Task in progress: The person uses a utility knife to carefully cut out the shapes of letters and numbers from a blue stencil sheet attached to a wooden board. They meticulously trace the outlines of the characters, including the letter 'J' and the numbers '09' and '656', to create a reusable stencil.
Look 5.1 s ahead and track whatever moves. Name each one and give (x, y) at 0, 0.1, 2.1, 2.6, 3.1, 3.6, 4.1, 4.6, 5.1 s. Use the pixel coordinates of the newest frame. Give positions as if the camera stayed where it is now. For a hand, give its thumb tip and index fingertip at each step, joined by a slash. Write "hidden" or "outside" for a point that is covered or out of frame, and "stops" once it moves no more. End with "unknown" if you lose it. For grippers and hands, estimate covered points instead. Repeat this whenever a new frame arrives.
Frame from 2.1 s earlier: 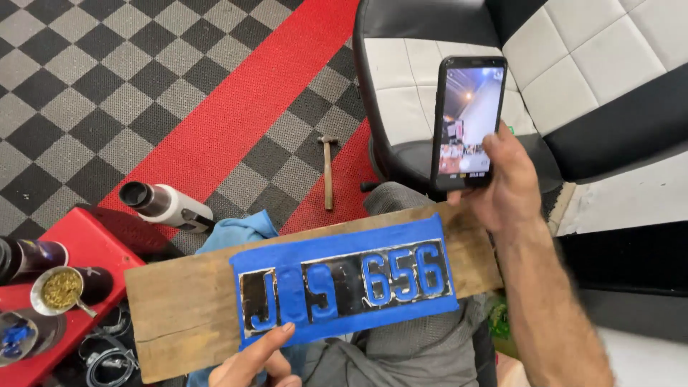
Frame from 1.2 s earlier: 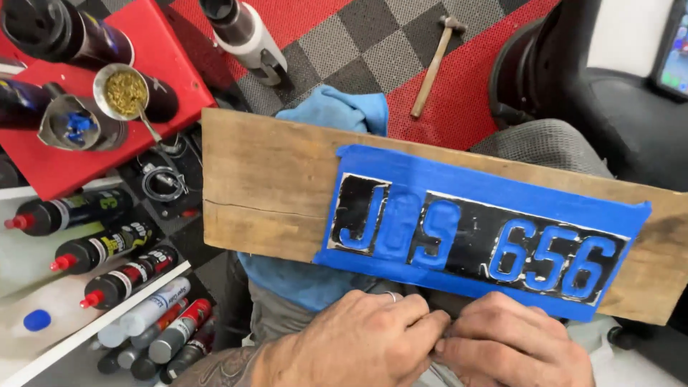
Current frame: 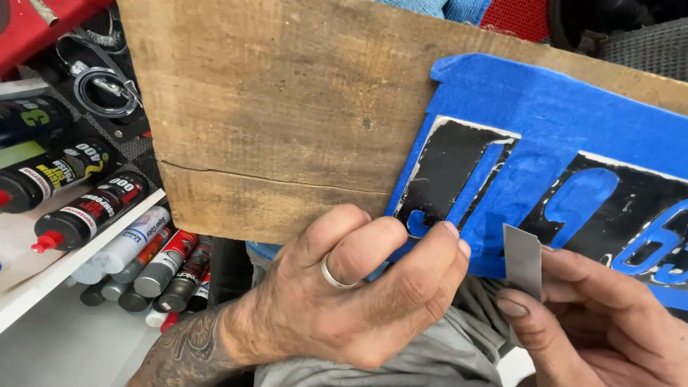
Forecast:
steel utility knife blade: (522, 261) (525, 258) hidden (540, 177) (543, 173) (547, 168) (554, 167) (547, 175) (558, 175)
wooden board with blue-taped license plate: (430, 151) (432, 151) (408, 144) (406, 141) (407, 143) (408, 141) stops
left hand: (454, 271)/(460, 247) (454, 270)/(456, 248) (547, 208)/(509, 169) (554, 231)/(522, 162) (544, 242)/(519, 164) (538, 249)/(518, 160) (536, 251)/(518, 161) (534, 251)/(517, 160) (538, 249)/(523, 160)

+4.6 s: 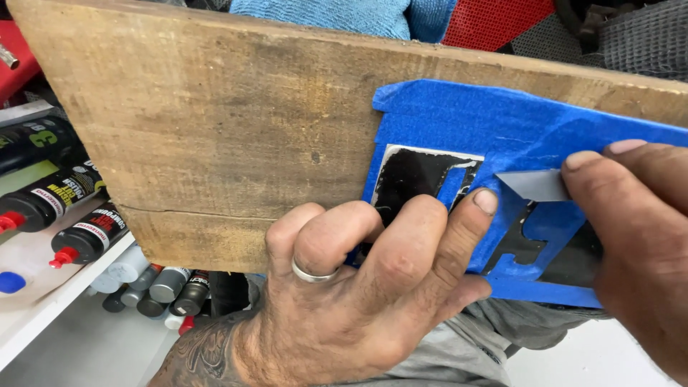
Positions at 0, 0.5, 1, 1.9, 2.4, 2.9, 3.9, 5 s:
steel utility knife blade: (535, 185) (548, 184) (556, 192) (535, 191) (546, 189) (554, 186) hidden (548, 217)
left hand: (497, 293)/(480, 191) (503, 291)/(486, 191) (494, 276)/(491, 187) (499, 274)/(498, 191) (506, 288)/(491, 189) (497, 289)/(477, 192) (485, 301)/(466, 190) (502, 288)/(488, 193)
right hand: (607, 208)/(582, 160) (601, 234)/(586, 159) (594, 173)/(586, 187) (582, 206)/(572, 175) (585, 208)/(580, 175) (574, 206)/(596, 197) unknown

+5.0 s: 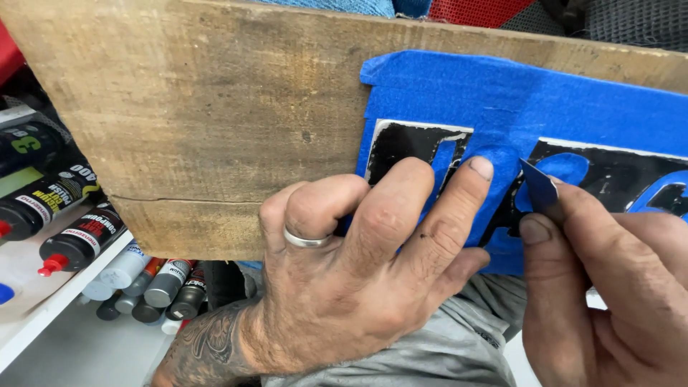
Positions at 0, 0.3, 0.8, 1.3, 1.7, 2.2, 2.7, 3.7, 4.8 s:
steel utility knife blade: (540, 188) (535, 197) (554, 205) (553, 194) (554, 179) (548, 197) (554, 185) (597, 182) (586, 169)
wooden board with blue-taped license plate: (378, 140) (380, 141) (392, 144) (408, 145) (413, 143) (413, 145) (420, 152) (454, 163) (429, 158)
left hand: (497, 252)/(479, 161) (502, 257)/(480, 163) (500, 240)/(493, 168) (500, 239)/(530, 161) (507, 246)/(524, 148) (508, 250)/(526, 163) (525, 249)/(544, 153) (563, 147)/(515, 189) (453, 113)/(466, 148)
right hand: (539, 219)/(559, 186) (529, 218)/(550, 201) (543, 229)/(582, 178) (556, 221)/(590, 169) (572, 214)/(599, 158) (559, 222)/(584, 171) (569, 211)/(591, 159) (614, 219)/(645, 163) (598, 205)/(632, 153)

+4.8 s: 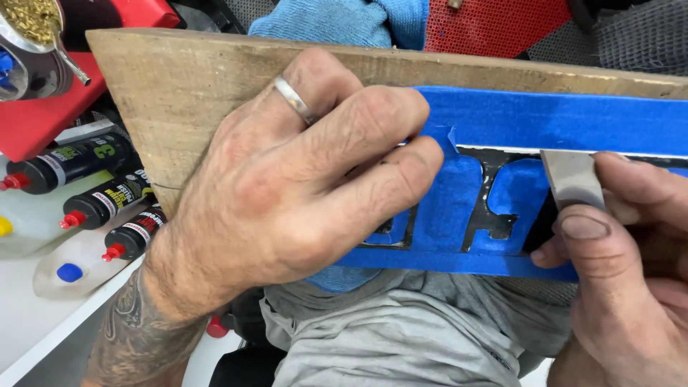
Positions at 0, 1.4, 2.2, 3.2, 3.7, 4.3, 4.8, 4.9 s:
steel utility knife blade: (573, 181) (571, 167) (630, 182) (476, 215) (464, 215) (431, 208) (451, 213) (454, 212)
wooden board with blue-taped license plate: (409, 161) (405, 162) (401, 157) (332, 148) (335, 147) (332, 148) stops
left hand: (400, 118)/(411, 145) (412, 193)/(401, 206) (381, 260)/(363, 274) (338, 258)/(353, 280) stops
right hand: (580, 215)/(620, 166) (573, 194)/(615, 157) (628, 220)/(611, 219) (449, 249)/(516, 205) (450, 254)/(492, 199) (404, 237)/(384, 189) (461, 242)/(462, 204) (464, 243)/(473, 207)

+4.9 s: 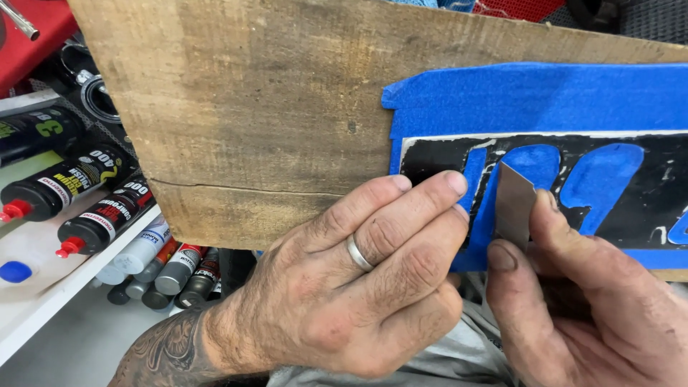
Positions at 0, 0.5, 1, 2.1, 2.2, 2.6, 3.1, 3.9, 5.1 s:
steel utility knife blade: (513, 207) (510, 210) (503, 217) (494, 225) (494, 227) (488, 237) (484, 248) (485, 270) (486, 271)
left hand: (441, 283)/(430, 294) (437, 280)/(427, 296) (439, 283)/(430, 296) (465, 285)/(426, 293) (463, 285)/(427, 292) (470, 285)/(428, 291) (475, 286)/(428, 287) (483, 279)/(434, 281) (515, 267)/(454, 272)
right hand: (523, 241)/(539, 202) (507, 242)/(523, 206) (508, 224)/(491, 173) (524, 243)/(533, 204) (517, 246)/(532, 214) (496, 262)/(520, 241) (500, 271)/(510, 247) (503, 291)/(504, 271) (487, 298)/(507, 260)

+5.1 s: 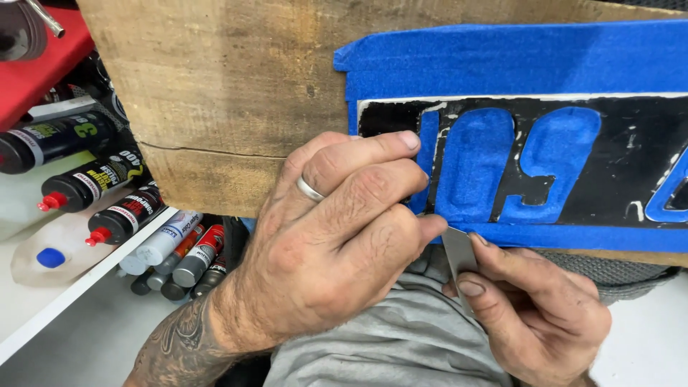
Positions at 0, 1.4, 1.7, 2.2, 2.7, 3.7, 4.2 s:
steel utility knife blade: (460, 256) (487, 273) (529, 277) (533, 227) (535, 221) (559, 227) (554, 248)
wooden board with blue-taped license plate: (385, 112) (385, 116) (384, 116) (437, 132) stops
scrap of blue masking tape: hidden (444, 203) (463, 200) (461, 80) (253, 151) outside hidden
left hand: (444, 224)/(397, 234) (451, 231)/(421, 226) (440, 211)/(435, 216) (442, 124)/(424, 124) (218, 155)/(147, 158) outside (35, 149)/(33, 194)
right hand: (461, 283)/(479, 244) (488, 292)/(505, 253) (531, 297)/(554, 258) (535, 253)/(573, 221) (534, 247)/(577, 217) (556, 251)/(592, 218) (534, 270)/(586, 236)

